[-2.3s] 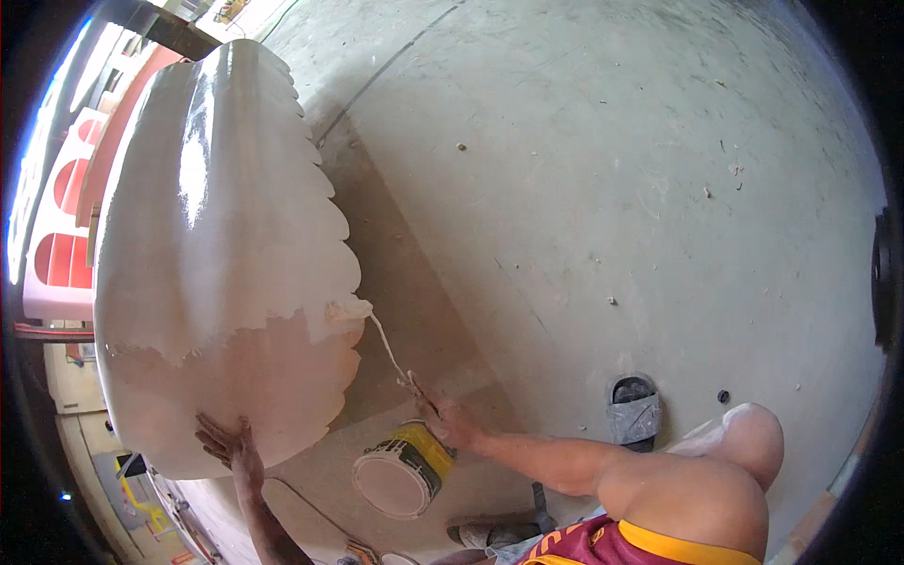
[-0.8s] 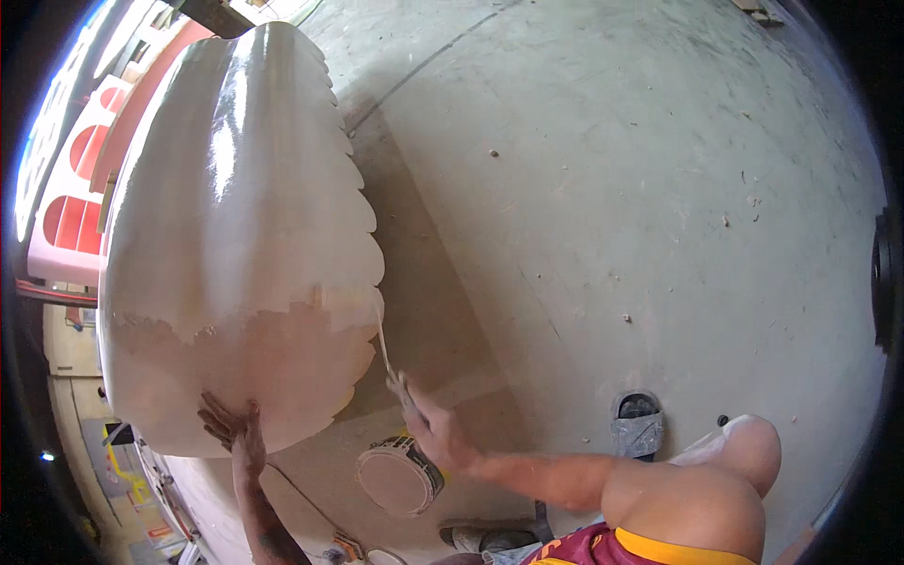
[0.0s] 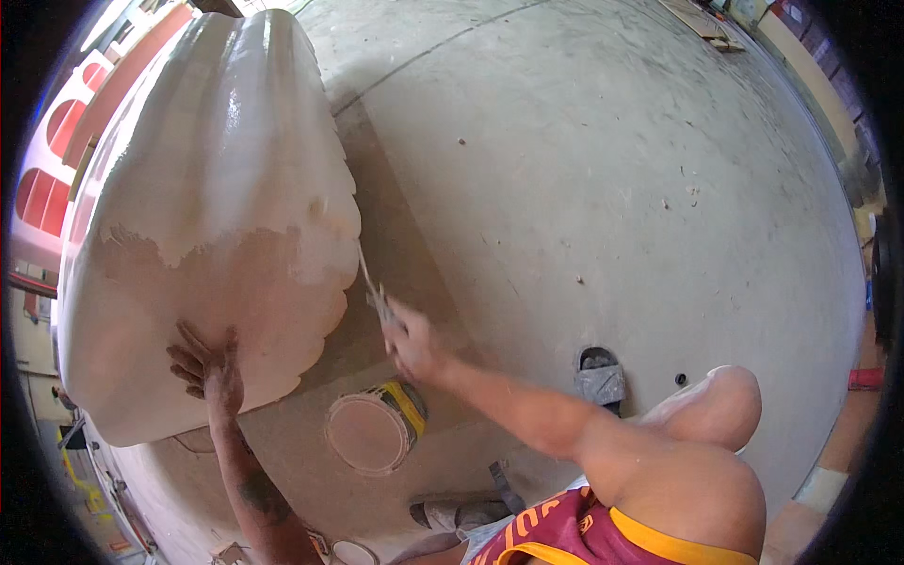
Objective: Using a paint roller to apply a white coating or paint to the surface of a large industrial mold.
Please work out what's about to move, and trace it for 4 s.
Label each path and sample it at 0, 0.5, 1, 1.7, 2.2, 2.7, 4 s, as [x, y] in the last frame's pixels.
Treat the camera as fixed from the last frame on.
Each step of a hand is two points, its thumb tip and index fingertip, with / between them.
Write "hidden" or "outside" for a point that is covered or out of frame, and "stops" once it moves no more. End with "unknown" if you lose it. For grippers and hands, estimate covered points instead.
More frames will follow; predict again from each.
small paint roller: [362, 257] [365, 313] [369, 288] [425, 238] [389, 262] [395, 254] [326, 352]
right hand: [381, 323]/[372, 296] [398, 371]/[395, 344] [395, 354]/[393, 339] [485, 294]/[485, 285] [450, 253]/[443, 238] [437, 248]/[424, 235] [368, 327]/[355, 313]

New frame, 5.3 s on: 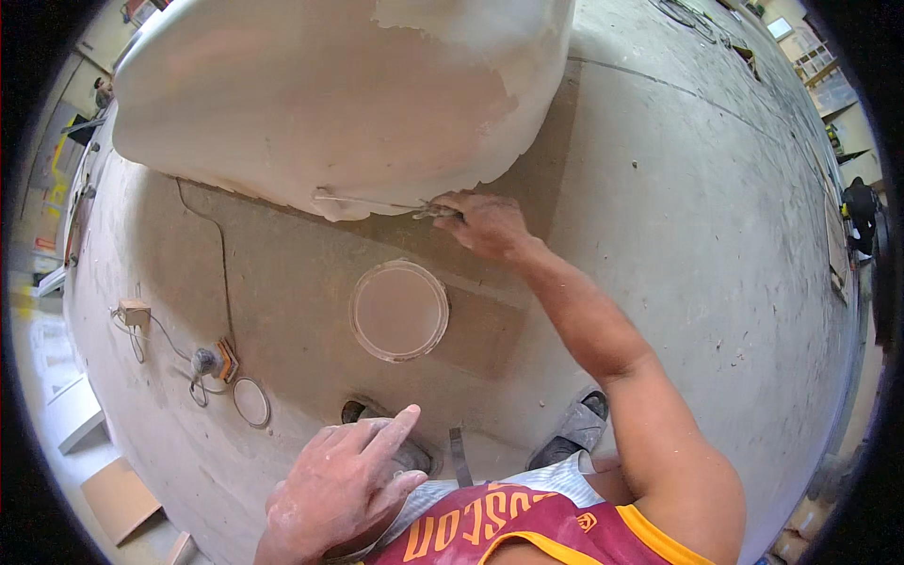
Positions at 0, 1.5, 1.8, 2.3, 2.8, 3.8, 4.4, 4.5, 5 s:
small paint roller: [384, 203] [523, 205] [405, 294] [396, 300] [391, 302] [386, 301] [392, 303] [403, 306] [461, 308]
left hand: [423, 483]/[407, 412] [422, 476]/[412, 411] [443, 499]/[443, 438] [392, 506]/[411, 449] [371, 500]/[400, 453] [385, 500]/[411, 453] [384, 499]/[407, 451] [386, 495]/[406, 446] [399, 496]/[405, 435]
right hand: [448, 224]/[448, 200] [602, 256]/[601, 241] [504, 306]/[490, 291] [435, 299]/[441, 295] [430, 304]/[436, 298] [439, 310]/[448, 306] [437, 312]/[444, 309] [447, 323]/[455, 317] [548, 315]/[540, 295]

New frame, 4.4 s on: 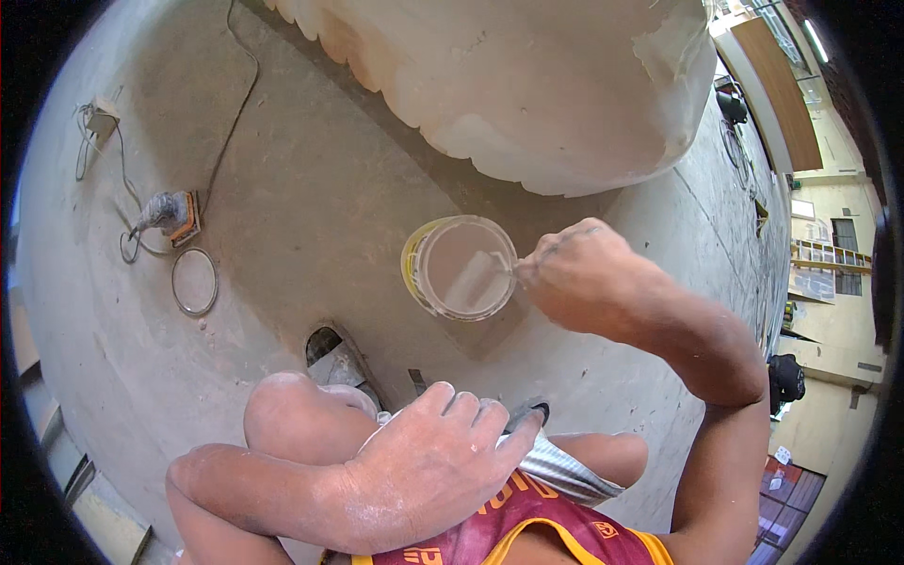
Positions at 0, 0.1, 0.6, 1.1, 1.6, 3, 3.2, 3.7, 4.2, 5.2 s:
small paint roller: [497, 263] [497, 268] [539, 295] [517, 306] [549, 253] [584, 265] [591, 214] [600, 238] [579, 238] [428, 117]
yellow-labeled paint bucket: [460, 267] [460, 267] [460, 267] [460, 267] [460, 267] [460, 267] [460, 267] [460, 268] [411, 242] [276, 224]
left hand: [486, 468]/[527, 419] [483, 463]/[524, 414] [487, 464]/[508, 402] [496, 443]/[500, 384] [511, 440]/[518, 380] [421, 151]/[436, 154] [400, 173]/[412, 182] [418, 236]/[415, 242] [434, 223]/[418, 236] [312, 328]/[312, 316]
right hand: [548, 294]/[546, 293] [541, 305]/[543, 303] [611, 334]/[603, 315] [573, 342]/[566, 354] [603, 326]/[588, 328] [578, 345]/[583, 338] [582, 321]/[588, 303] [593, 339]/[597, 326] [571, 332]/[580, 329] [470, 195]/[480, 183]

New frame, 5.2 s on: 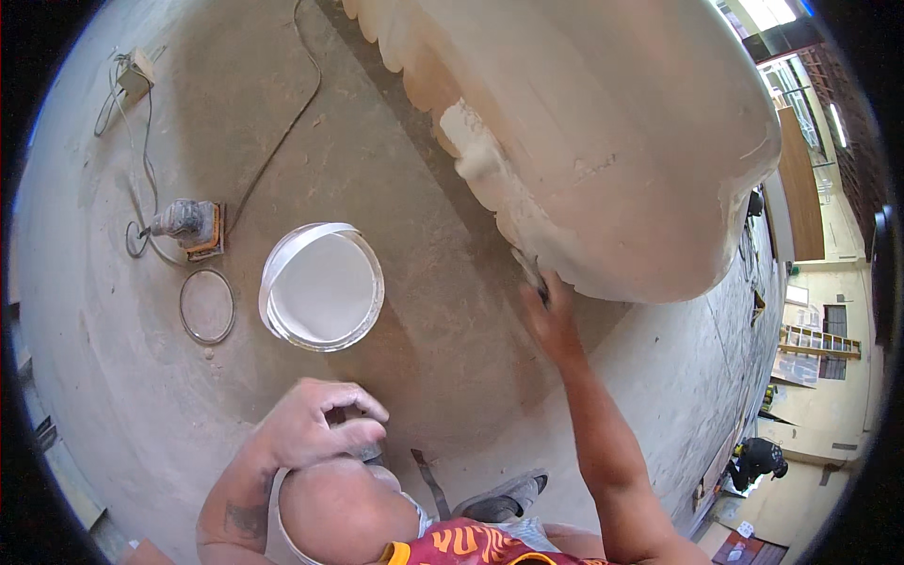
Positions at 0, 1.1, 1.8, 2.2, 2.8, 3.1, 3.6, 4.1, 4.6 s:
small paint roller: [497, 198] [460, 156] [512, 235] [518, 249] [533, 277] [599, 315] [562, 278] [611, 302] [676, 311]
left hand: [370, 427]/[366, 409] [402, 419]/[397, 408] [395, 422]/[391, 415] [392, 419]/[386, 411] [382, 415]/[375, 405] [375, 414]/[369, 402] [496, 453]/[502, 426] [559, 488]/[564, 461] [514, 494]/[515, 458]
right hand: [526, 292]/[533, 278] [479, 228]/[492, 219] [534, 314]/[541, 297] [547, 330]/[555, 311] [566, 338]/[574, 327] [615, 368]/[621, 358] [589, 325]/[591, 308] [628, 342]/[629, 329] [683, 361]/[679, 353]

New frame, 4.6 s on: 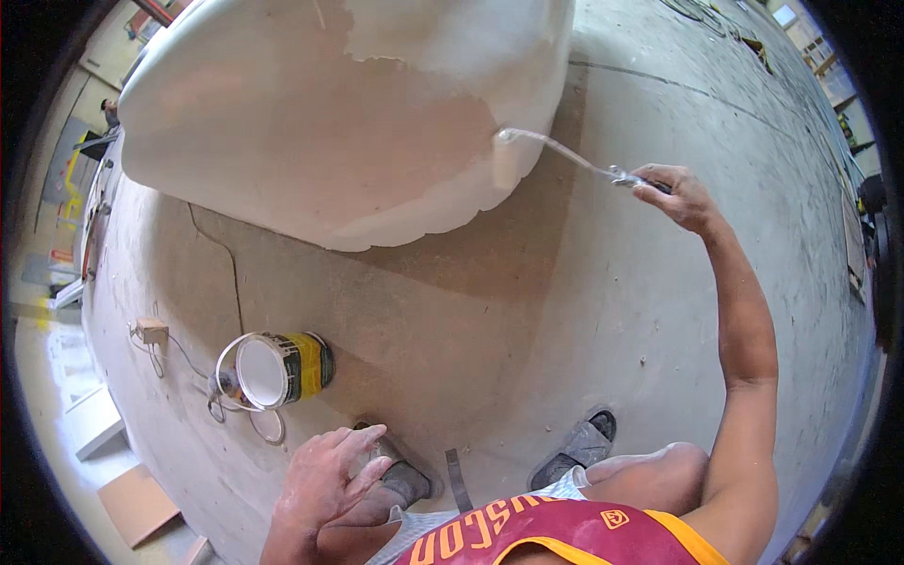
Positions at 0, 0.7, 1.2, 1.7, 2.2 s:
small paint roller: [562, 150] [519, 135] [543, 114] [544, 112] [630, 108]
left hand: [389, 464]/[381, 430] [361, 474]/[353, 432] [364, 486]/[358, 440] [372, 471]/[367, 427] [365, 475]/[361, 430]
right hand: [628, 191]/[626, 183] [600, 168]/[606, 164] [627, 144]/[631, 135] [634, 134]/[642, 125] [676, 168]/[685, 168]

